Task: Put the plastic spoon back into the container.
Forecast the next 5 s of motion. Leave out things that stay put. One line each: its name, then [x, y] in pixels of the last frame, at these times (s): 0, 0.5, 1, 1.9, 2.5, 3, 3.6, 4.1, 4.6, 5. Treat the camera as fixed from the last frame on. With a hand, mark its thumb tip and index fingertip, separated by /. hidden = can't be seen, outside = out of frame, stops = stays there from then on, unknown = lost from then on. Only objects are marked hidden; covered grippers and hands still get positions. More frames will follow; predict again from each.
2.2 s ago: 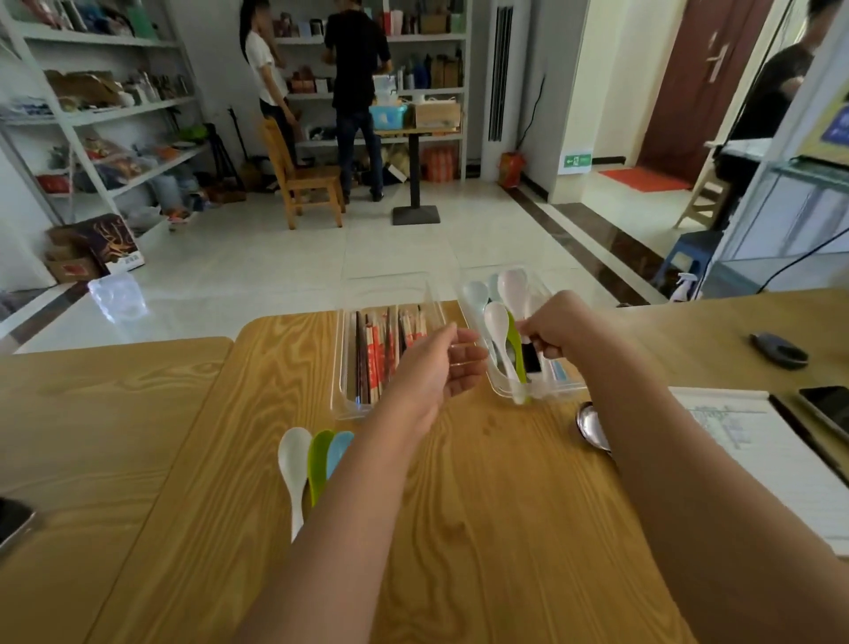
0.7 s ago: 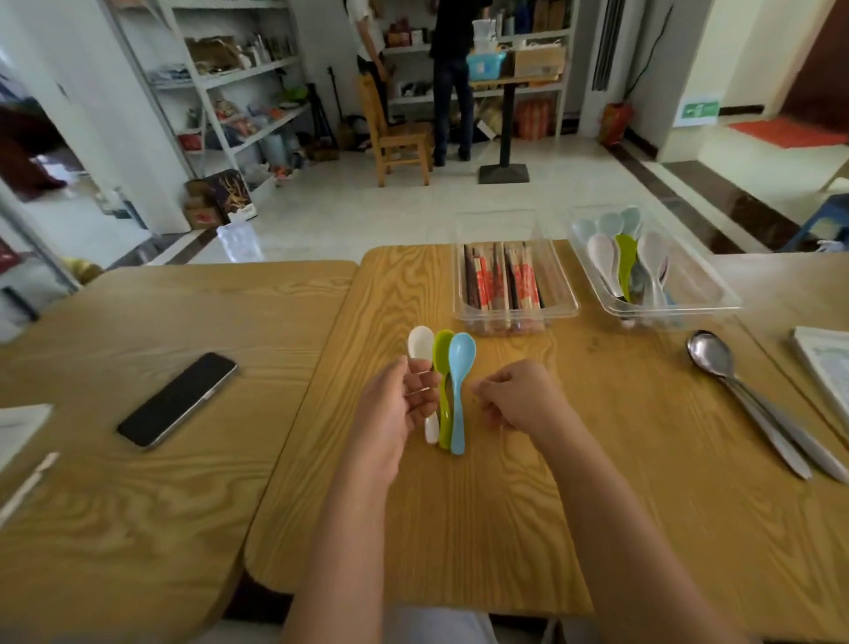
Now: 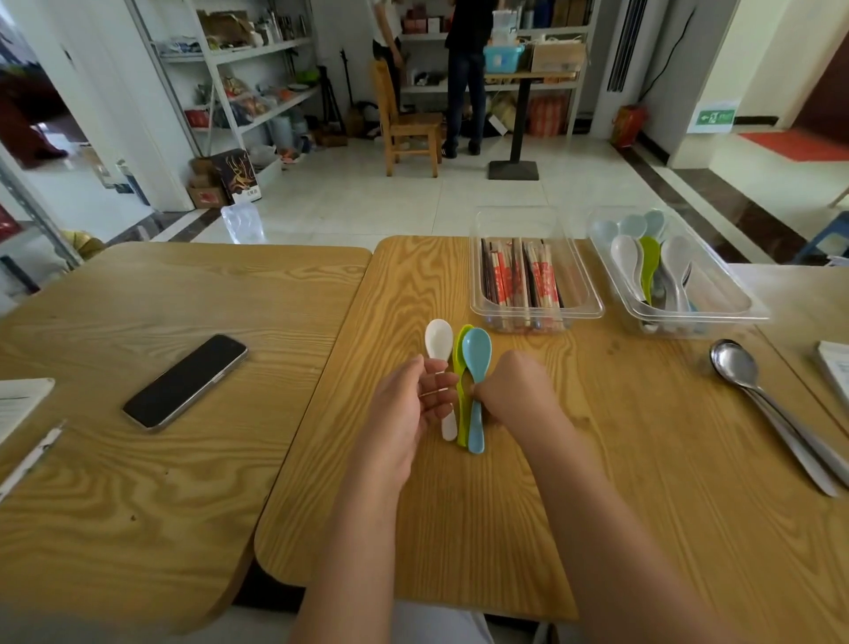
blue plastic spoon: [476, 384] [503, 390] [654, 274] [636, 278] [646, 273] stops
green plastic spoon: [460, 381] [460, 381] [460, 381] [460, 381] [460, 381] [460, 381] [461, 380] [483, 365] [667, 253] [636, 278]
left hand: [418, 358]/[449, 368] [456, 352]/[486, 363] [585, 257]/[613, 271] [592, 241]/[615, 254] [497, 254]/[527, 261] [409, 349]/[437, 357] [408, 354]/[434, 362] [438, 321]/[465, 331] [598, 245]/[620, 258] [618, 240]/[635, 248]
right hand: [480, 385]/[491, 388] [519, 396]/[522, 404] [657, 280]/[664, 299] [631, 277]/[653, 286] [563, 284]/[561, 299] [460, 376]/[474, 394] [466, 377]/[469, 387] [495, 368]/[506, 373] [664, 254]/[683, 269] [646, 280]/[658, 279]

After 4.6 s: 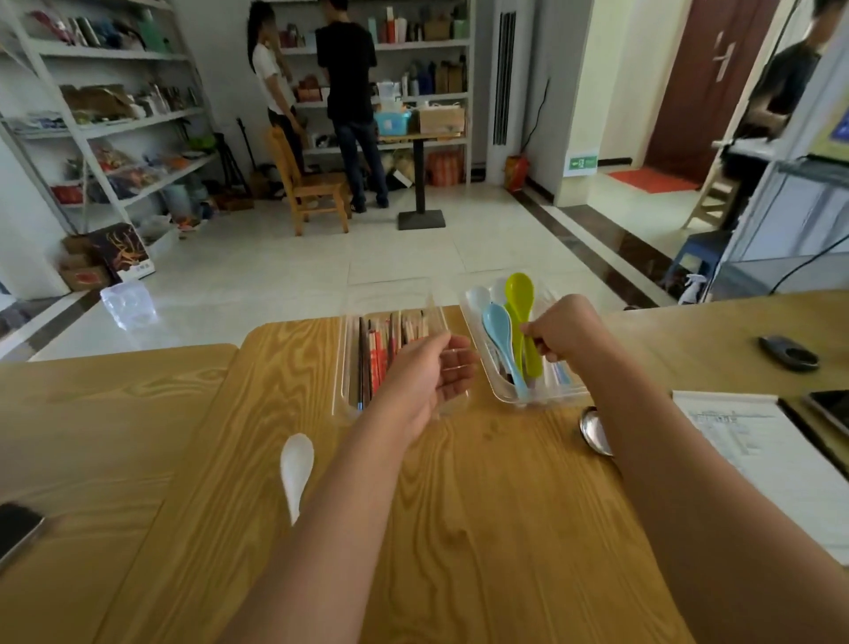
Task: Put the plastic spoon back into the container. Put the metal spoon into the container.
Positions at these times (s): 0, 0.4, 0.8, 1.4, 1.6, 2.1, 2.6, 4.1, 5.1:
green plastic spoon: [525, 324] [508, 346] stops
white plastic spoon: [295, 481] [295, 481] [295, 481] [295, 481] [295, 481] [294, 508] [322, 484] [529, 343] [523, 335]
left hand: [445, 337]/[469, 347] [474, 321]/[492, 326] [476, 324]/[494, 331] [336, 372]/[370, 371] [235, 477]/[271, 473] [205, 510]/[242, 505] [240, 476]/[276, 470] [483, 313]/[506, 319] [599, 457]/[631, 466]
right hand: [521, 327]/[538, 343] [515, 349]/[525, 348] [525, 346]/[526, 342] [409, 372]/[418, 398] [338, 459]/[343, 478] [298, 505]/[307, 511] [316, 488]/[331, 495] [526, 339]/[537, 344] [649, 455]/[643, 457]

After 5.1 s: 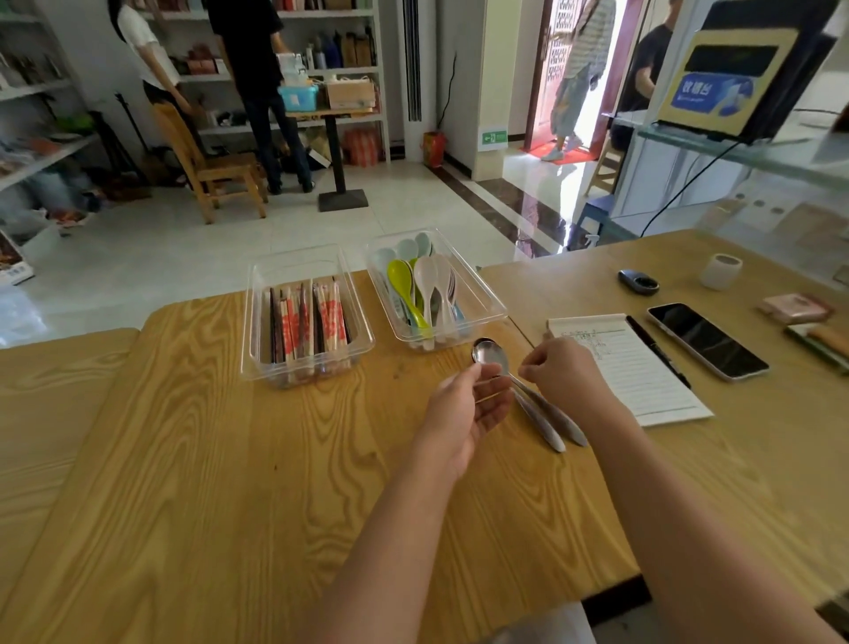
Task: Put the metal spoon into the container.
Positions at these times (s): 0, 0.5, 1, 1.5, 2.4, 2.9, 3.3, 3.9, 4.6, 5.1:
metal spoon: [525, 390] [524, 394] [529, 387] [503, 312] [431, 299] [416, 288] stops
metal spoon: hidden hidden hidden [523, 389] [523, 389] [523, 389] [523, 389] [522, 386] [527, 372] [437, 272]
left hand: [477, 370]/[502, 373] [481, 364]/[504, 369] [468, 358]/[491, 361] [427, 293]/[453, 296] [385, 270]/[402, 271] [397, 256]/[414, 256] [463, 300]/[487, 304] [490, 379]/[516, 384] [470, 358]/[493, 362] [380, 279]/[403, 282]
right hand: [525, 369]/[521, 371] [518, 381]/[528, 385] [524, 378]/[532, 380] [491, 300]/[498, 314] [425, 296]/[429, 301] [440, 267]/[442, 273] [509, 294]/[511, 302] [529, 379]/[530, 378] [524, 376]/[536, 381] [435, 274]/[445, 283]

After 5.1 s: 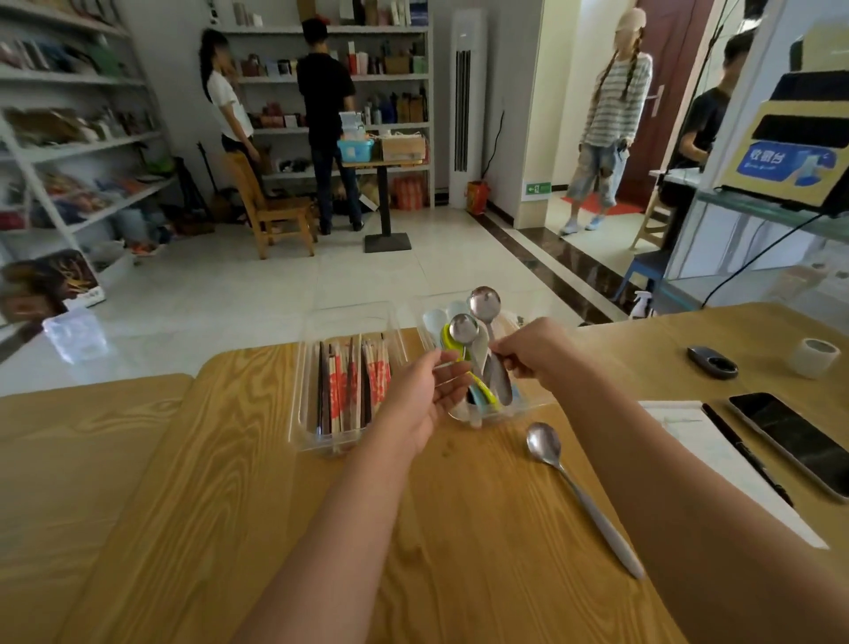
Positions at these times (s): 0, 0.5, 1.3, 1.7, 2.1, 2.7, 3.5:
metal spoon: [494, 344] [468, 362] [470, 365] [470, 365] [470, 365] [470, 365] hidden
metal spoon: [578, 493] [578, 493] [578, 493] [578, 493] [578, 493] [565, 484] [479, 351]
left hand: [438, 354]/[462, 359] [425, 343]/[444, 346] [451, 343]/[472, 346] [518, 436]/[548, 440] [525, 490]/[554, 494] [497, 462]/[523, 464] [438, 323]/[453, 325]
right hand: [492, 347]/[503, 358] [466, 363]/[475, 372] [513, 345]/[500, 348] [597, 407]/[585, 410] [606, 474]/[596, 469] [582, 491]/[585, 493] [478, 348]/[490, 353]

